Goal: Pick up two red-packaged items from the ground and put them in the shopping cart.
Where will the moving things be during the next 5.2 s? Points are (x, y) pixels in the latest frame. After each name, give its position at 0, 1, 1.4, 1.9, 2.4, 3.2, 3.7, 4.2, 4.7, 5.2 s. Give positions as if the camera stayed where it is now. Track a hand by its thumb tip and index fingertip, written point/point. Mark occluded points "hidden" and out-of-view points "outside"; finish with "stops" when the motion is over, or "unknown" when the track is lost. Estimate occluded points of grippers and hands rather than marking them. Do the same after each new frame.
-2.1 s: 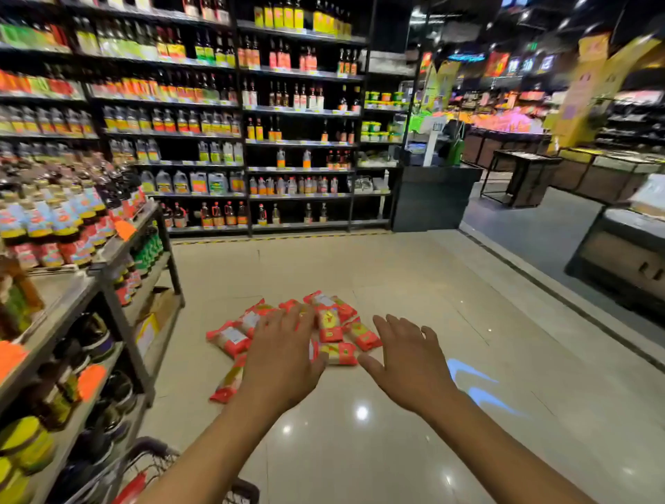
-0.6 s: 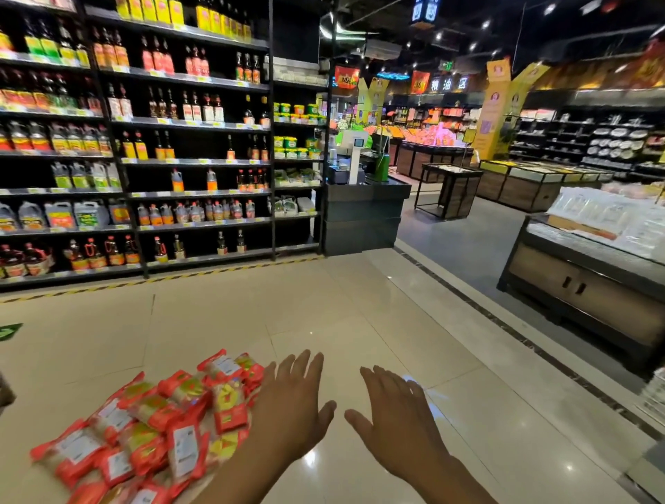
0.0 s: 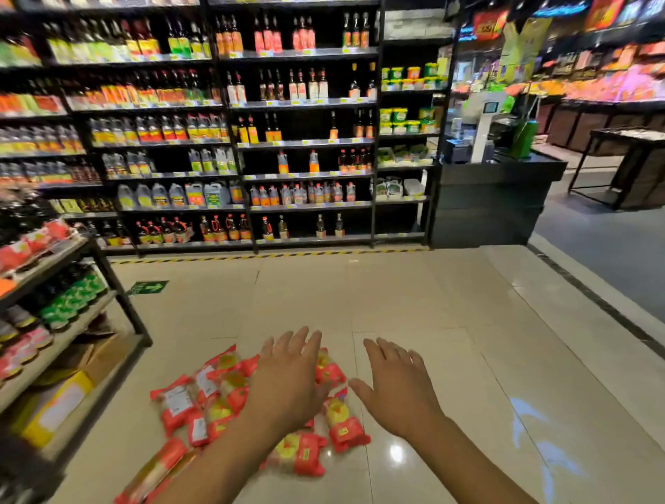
red pack of paper cups: (297, 398) (297, 398) (297, 395) (295, 411) (285, 374) (207, 221) (89, 266) outside hidden hidden
red pack of paper cups: (344, 422) (344, 422) (340, 420) (350, 444) (339, 384) (280, 222) (180, 251) (8, 347) outside hidden
left hand: (331, 374)/(317, 328) (284, 341)/(275, 331) (298, 393)/(285, 387) (299, 407)/(290, 402) (294, 368)/(280, 364) (223, 209)/(195, 207) (132, 251)/(81, 251) outside unknown
right hand: (351, 372)/(365, 333) (312, 339)/(322, 330) (329, 396)/(337, 387) (337, 416)/(346, 412) (327, 363)/(337, 356) (273, 204)/(289, 191) (188, 232)/(193, 211) (37, 308)/(28, 282) outside unknown

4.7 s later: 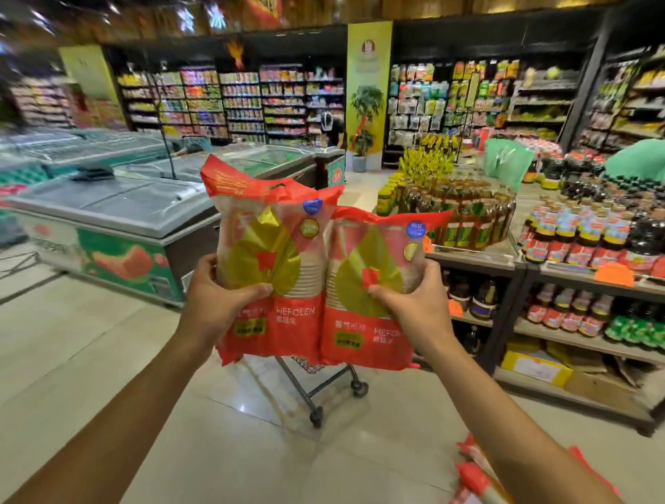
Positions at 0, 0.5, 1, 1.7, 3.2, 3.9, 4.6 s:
red pack of paper cups: (272, 266) (205, 252) (192, 243) (237, 235) (299, 279) (269, 208) hidden
red pack of paper cups: (376, 289) (288, 265) (256, 249) (269, 251) (314, 291) (276, 214) hidden
left hand: (273, 287)/(236, 258) (202, 265)/(176, 248) (195, 242)/(171, 233) (228, 228)/(224, 225) (300, 262)/(302, 260) (299, 184)/(308, 174) (270, 206)/(296, 204)
right hand: (367, 287)/(401, 265) (276, 260)/(312, 243) (248, 240)/(273, 231) (264, 243)/(285, 242) (318, 272)/(333, 275) (306, 187)/(323, 180) (272, 205)/(286, 205)

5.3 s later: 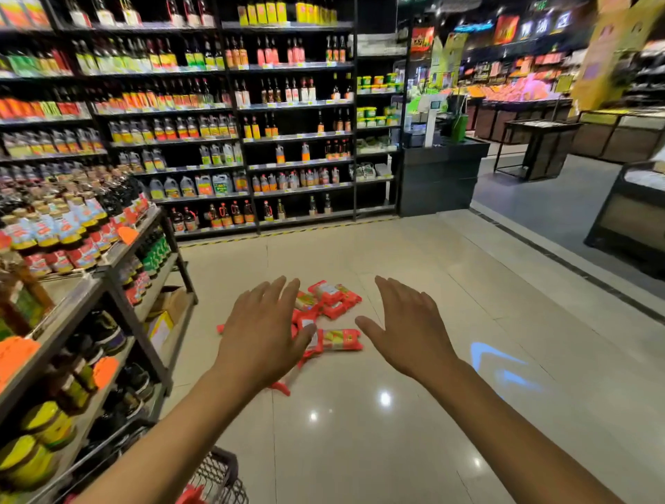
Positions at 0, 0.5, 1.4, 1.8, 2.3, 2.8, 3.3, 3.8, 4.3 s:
left hand: (315, 321)/(295, 275) (371, 303)/(352, 264) (401, 231)/(391, 213) (435, 206)/(424, 190) (427, 191)/(416, 180) (406, 177)/(395, 169) (375, 177)/(362, 177) (343, 202)/(333, 205) (332, 250)/(323, 249)
right hand: (357, 312)/(377, 273) (408, 301)/(420, 271) (418, 236)/(429, 222) (452, 205)/(459, 194) (442, 187)/(445, 179) (415, 173)/(416, 166) (380, 175)/(377, 171) (351, 203)/(348, 201) (341, 250)/(340, 249)

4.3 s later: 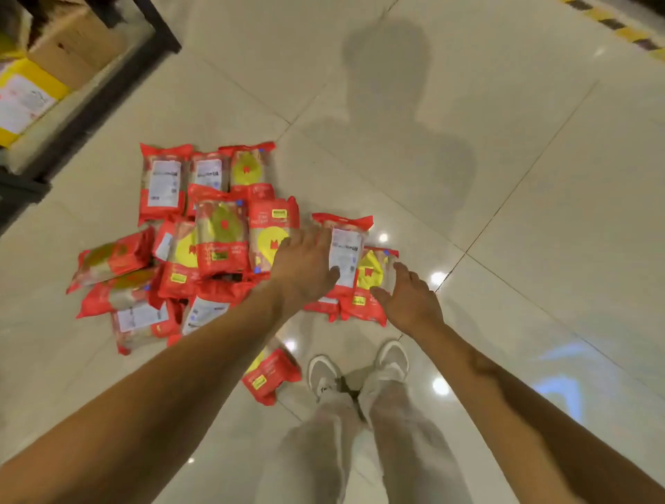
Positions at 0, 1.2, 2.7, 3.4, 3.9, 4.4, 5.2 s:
red pack of paper cups: (342, 253) (324, 259) hidden hidden hidden hidden hidden
red pack of paper cups: (371, 283) (389, 271) hidden hidden hidden hidden hidden
left hand: (335, 268)/(326, 227) (324, 272)/(308, 258) unknown
right hand: (372, 286)/(395, 263) (382, 261)/(406, 253) unknown

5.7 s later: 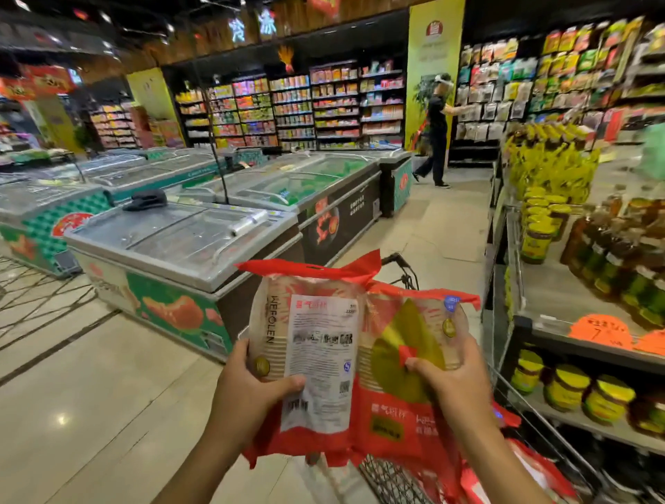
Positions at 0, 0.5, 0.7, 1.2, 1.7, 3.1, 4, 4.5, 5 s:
red pack of paper cups: (309, 358) (394, 310) (409, 313) (407, 355) (404, 364) (393, 280) hidden hidden hidden
red pack of paper cups: (412, 374) (437, 291) (435, 300) (491, 417) (506, 449) (498, 455) (498, 455) (498, 455) hidden
left hand: (305, 387)/(276, 346) (386, 312)/(376, 290) (397, 312)/(394, 293) (407, 347)/(402, 340) (408, 353)/(400, 340) (476, 340)/(526, 324) outside outside unknown
right hand: (404, 361)/(450, 312) (459, 321)/(508, 293) (466, 329)/(512, 313) (502, 428)/(535, 448) (519, 453)/(542, 478) (490, 367)/(562, 392) unknown

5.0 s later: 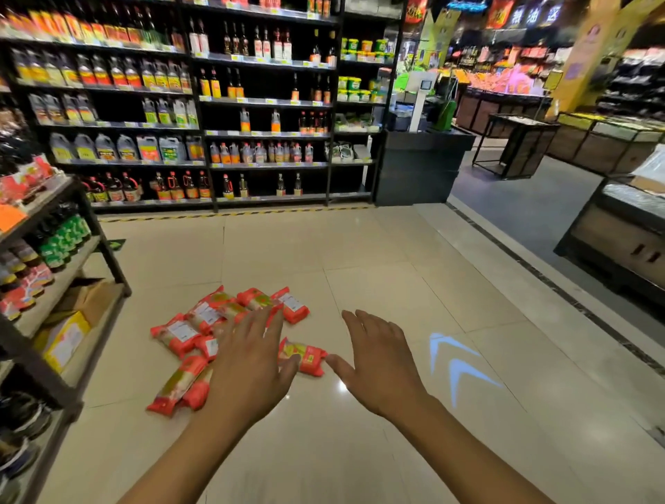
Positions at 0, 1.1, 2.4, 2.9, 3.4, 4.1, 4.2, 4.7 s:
red pack of paper cups: (263, 344) (263, 344) (264, 341) (249, 321) (216, 202) (196, 141) (191, 139) (143, 174)
red pack of paper cups: (302, 357) (302, 357) (296, 358) (290, 325) (266, 196) (255, 123) (247, 122) (181, 147)
left hand: (296, 355)/(279, 318) (292, 255)/(277, 241) (268, 344)/(254, 344) (254, 323)/(239, 321) (227, 206)/(205, 205) (207, 152)/(182, 139) (210, 148)/(176, 141) (180, 174)/(118, 189)
right hand: (327, 348)/(345, 306) (311, 247)/(312, 232) (291, 353)/(295, 345) (289, 323)/(293, 314) (265, 194)/(275, 186) (249, 122)/(257, 112) (240, 123)/(247, 110) (174, 149)/(161, 131)

